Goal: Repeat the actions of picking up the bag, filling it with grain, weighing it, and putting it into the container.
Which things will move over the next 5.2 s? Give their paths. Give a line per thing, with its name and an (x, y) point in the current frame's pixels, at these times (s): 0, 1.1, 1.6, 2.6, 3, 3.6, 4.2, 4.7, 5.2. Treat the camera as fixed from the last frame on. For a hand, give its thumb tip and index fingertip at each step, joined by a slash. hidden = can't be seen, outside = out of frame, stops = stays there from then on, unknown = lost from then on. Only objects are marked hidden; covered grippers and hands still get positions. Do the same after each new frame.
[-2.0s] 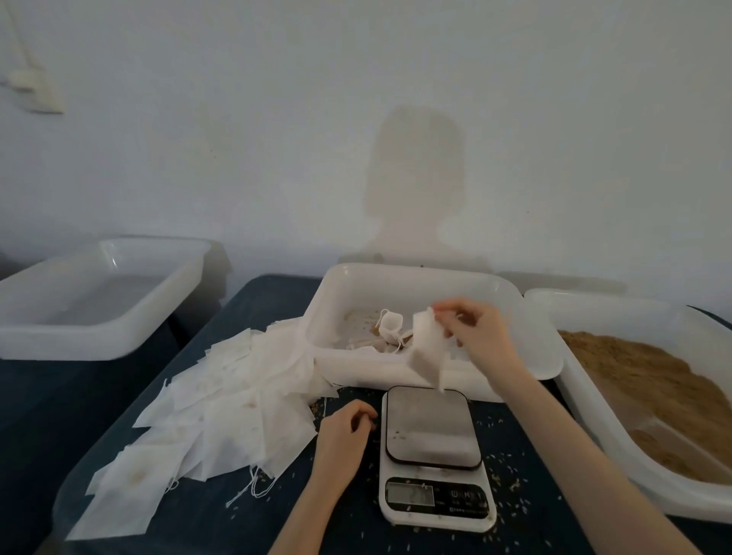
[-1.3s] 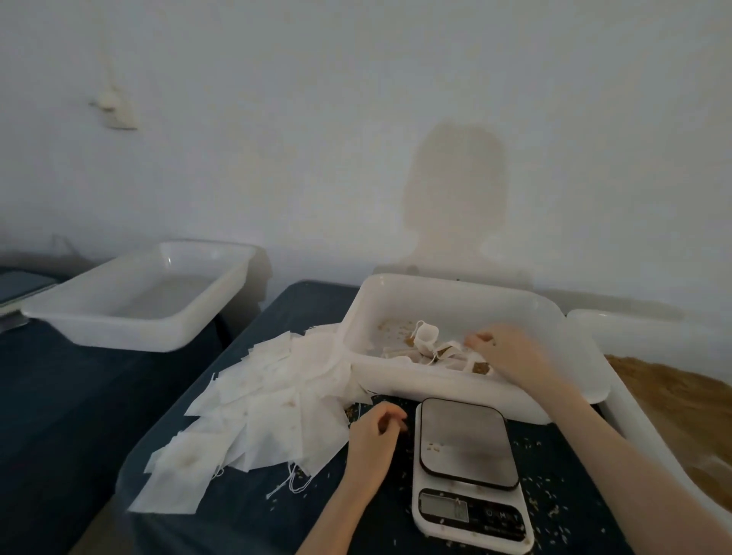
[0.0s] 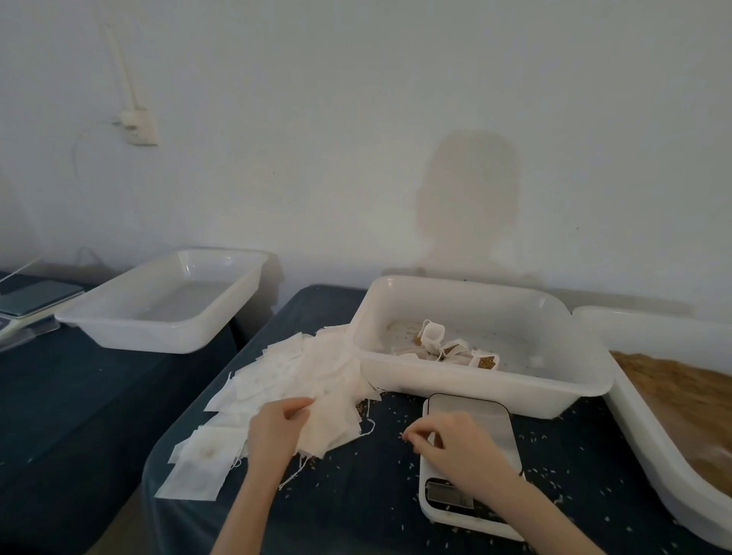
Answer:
white drawstring bag: (326, 421) (396, 377) (446, 400) (489, 413) (490, 419) (500, 431) (497, 416) (545, 407) (569, 410)
left hand: (303, 411)/(312, 397) (340, 423)/(345, 408) (458, 422)/(449, 408) (490, 381)/(484, 388) (492, 371)/(484, 394) (505, 383)/(492, 397) (525, 453)/(506, 368) (555, 421)/(542, 419) (573, 424)/(562, 424)
right hand: (406, 432)/(397, 436) (407, 400)/(402, 399) (444, 389)/(450, 378) (500, 392)/(490, 397) (487, 382)/(489, 411) (494, 396)/(488, 413) (503, 406)/(504, 417) (564, 410)/(566, 430) (707, 460)/(697, 418)

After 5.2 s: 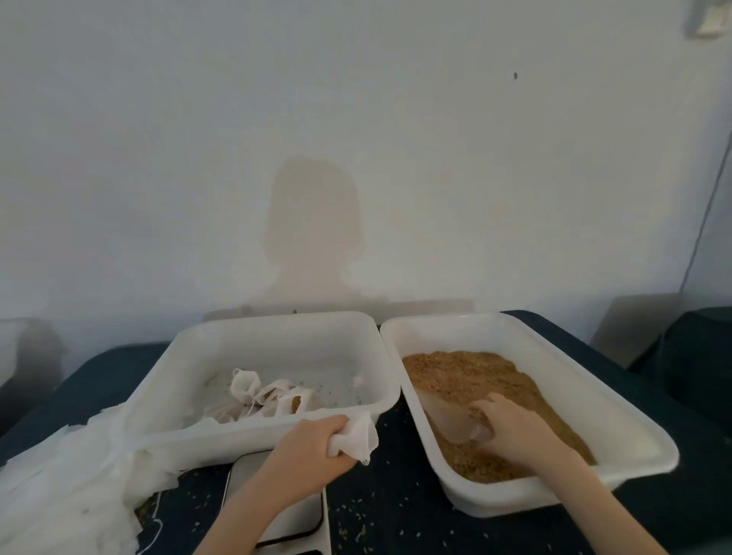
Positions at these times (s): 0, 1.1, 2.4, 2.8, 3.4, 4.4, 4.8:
white drawstring bag: (353, 439) (357, 446) (338, 424) (339, 430) (322, 420) (299, 467) (280, 477)
clear plastic scoop: (467, 425) (489, 401) (413, 408) (395, 411) (358, 356) (452, 411) (459, 426)
left hand: (358, 452)/(346, 458) (361, 459)/(346, 462) (359, 442)/(344, 398) (360, 443)/(347, 392) (348, 425)/(321, 407) (278, 461)/(301, 459) (227, 485)/(247, 465)
right hand: (469, 441)/(463, 404) (507, 408)/(492, 393) (437, 415)/(420, 397) (424, 395)/(397, 391) (389, 353)/(356, 352) (467, 418)/(472, 420) (358, 412)/(358, 418)

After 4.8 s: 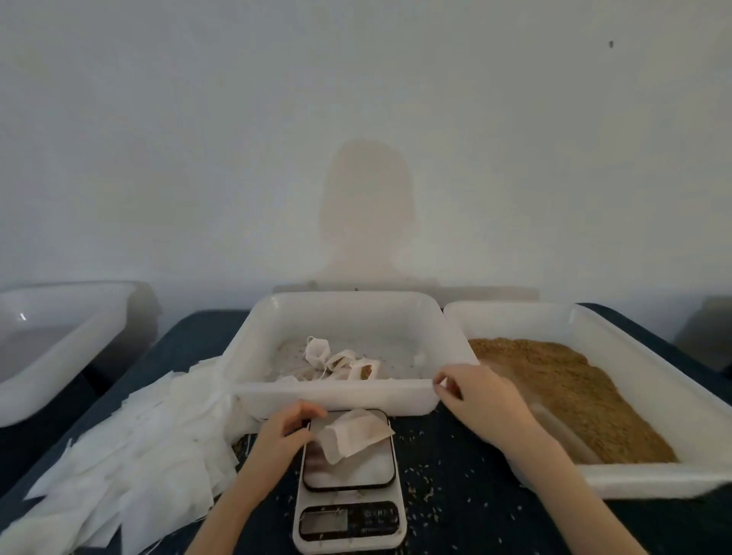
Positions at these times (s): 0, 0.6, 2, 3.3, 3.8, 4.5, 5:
white drawstring bag: (353, 435) (353, 435) (381, 390) (411, 410) (399, 405) (379, 405) (380, 411)
clear plastic scoop: (535, 410) (535, 410) (535, 410) (557, 393) (536, 378) (456, 393) (437, 389)
left hand: (310, 435)/(328, 419) (284, 446)/(299, 444) (387, 411)/(390, 388) (410, 435)/(412, 409) (403, 427)/(402, 398) (380, 427)/(376, 391) (402, 427)/(391, 396)
right hand: (432, 384)/(431, 389) (400, 439)/(401, 450) (394, 357)/(394, 365) (575, 389)/(570, 388) (550, 391)/(548, 387) (482, 393)/(468, 377) (454, 378)/(437, 366)

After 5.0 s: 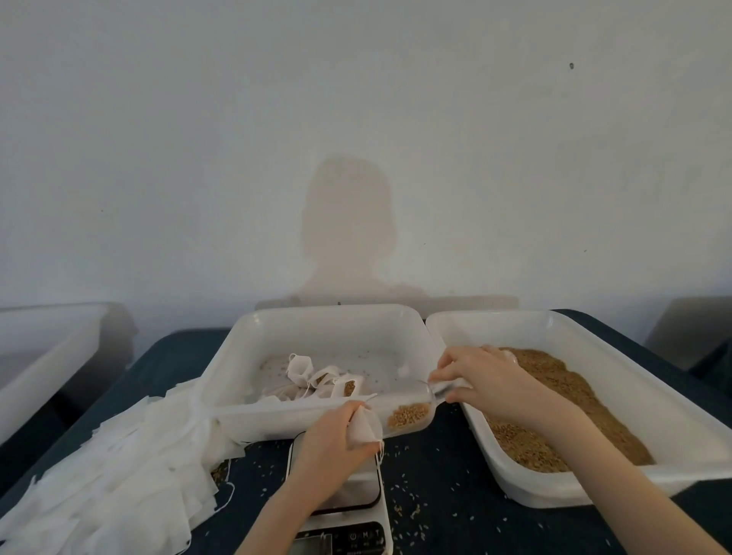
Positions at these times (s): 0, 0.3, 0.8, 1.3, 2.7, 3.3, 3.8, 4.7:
white drawstring bag: (364, 428) (357, 427) (349, 426) (351, 449) (338, 456) (338, 456) (332, 455) (383, 348)
clear plastic scoop: (419, 404) (394, 369) (406, 365) (502, 390) (505, 415) stops
left hand: (385, 444)/(374, 412) (379, 424)/(358, 390) (355, 402)/(352, 382) (345, 447)/(337, 435) (265, 474)/(285, 473) stops
right hand: (435, 391)/(419, 380) (427, 352)/(402, 357) (461, 359)/(429, 338) (534, 407)/(528, 411) (393, 455)/(395, 464) (390, 452)/(394, 464) (349, 433)/(345, 416) (386, 332)/(381, 335)

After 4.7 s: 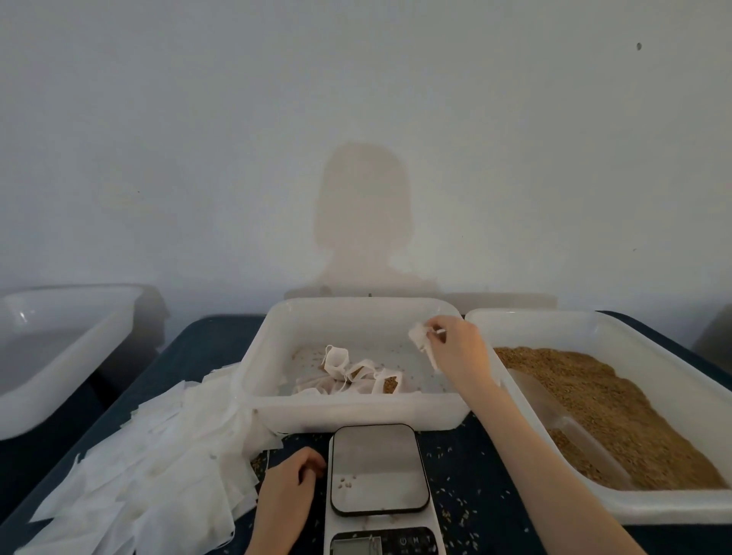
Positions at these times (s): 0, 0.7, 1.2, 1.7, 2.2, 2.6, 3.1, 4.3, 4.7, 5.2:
white drawstring bag: (428, 344) (417, 380) stops
white drawstring bag: hidden hidden (202, 507) (234, 475) (330, 438) (360, 433) (371, 429) (418, 448) (444, 434) (468, 444)
clear plastic scoop: (562, 422) (562, 422) (562, 422) (562, 422) (562, 422) (562, 422) (562, 422) (562, 422) (562, 422) (571, 410)
left hand: (304, 469)/(326, 469) (296, 462)/(312, 444) (221, 511)/(226, 495) (253, 455)/(262, 450) (357, 445)/(358, 440) (376, 426)/(371, 435) (379, 417)/(376, 427) (447, 476)/(437, 410) (461, 456)/(458, 428) (482, 459)/(472, 432)
right hand: (433, 328)/(426, 330) (397, 380)/(391, 380) (357, 443)/(347, 444) (310, 455)/(297, 468) (352, 433)/(339, 452) (372, 418)/(358, 441) (387, 417)/(374, 431) (426, 441)/(432, 450) (526, 403)/(517, 393) (597, 433)/(591, 416)

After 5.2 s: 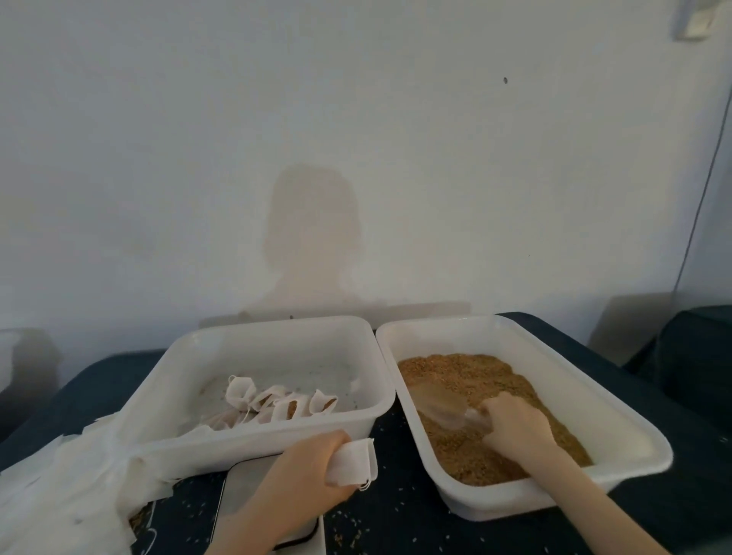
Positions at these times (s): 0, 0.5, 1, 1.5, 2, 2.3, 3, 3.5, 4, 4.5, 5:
white drawstring bag: (351, 463) (356, 470) (352, 472) (354, 476) (326, 450) (298, 432) (297, 447) (292, 447) (299, 446) (297, 441) (284, 463)
clear plastic scoop: (457, 413) (476, 418) (472, 400) (467, 397) (441, 380) (379, 403) (356, 428) (349, 419) (316, 385) (329, 382) (414, 369)
left hand: (363, 476)/(357, 451) (366, 481)/(361, 454) (362, 484)/(356, 472) (362, 481)/(361, 463) (342, 465)/(333, 443) (313, 441)/(300, 402) (319, 461)/(307, 410) (316, 455)/(298, 401) (324, 444)/(294, 401) (319, 439)/(300, 403) (276, 447)/(292, 449)
right hand: (482, 432)/(478, 416) (496, 421)/(484, 414) (501, 420)/(489, 408) (503, 410)/(484, 395) (469, 395)/(459, 372) (425, 408)/(408, 389) (403, 416)/(381, 404) (393, 394)/(362, 390) (353, 344)/(331, 357) (375, 347)/(344, 340) (458, 386)/(441, 367)

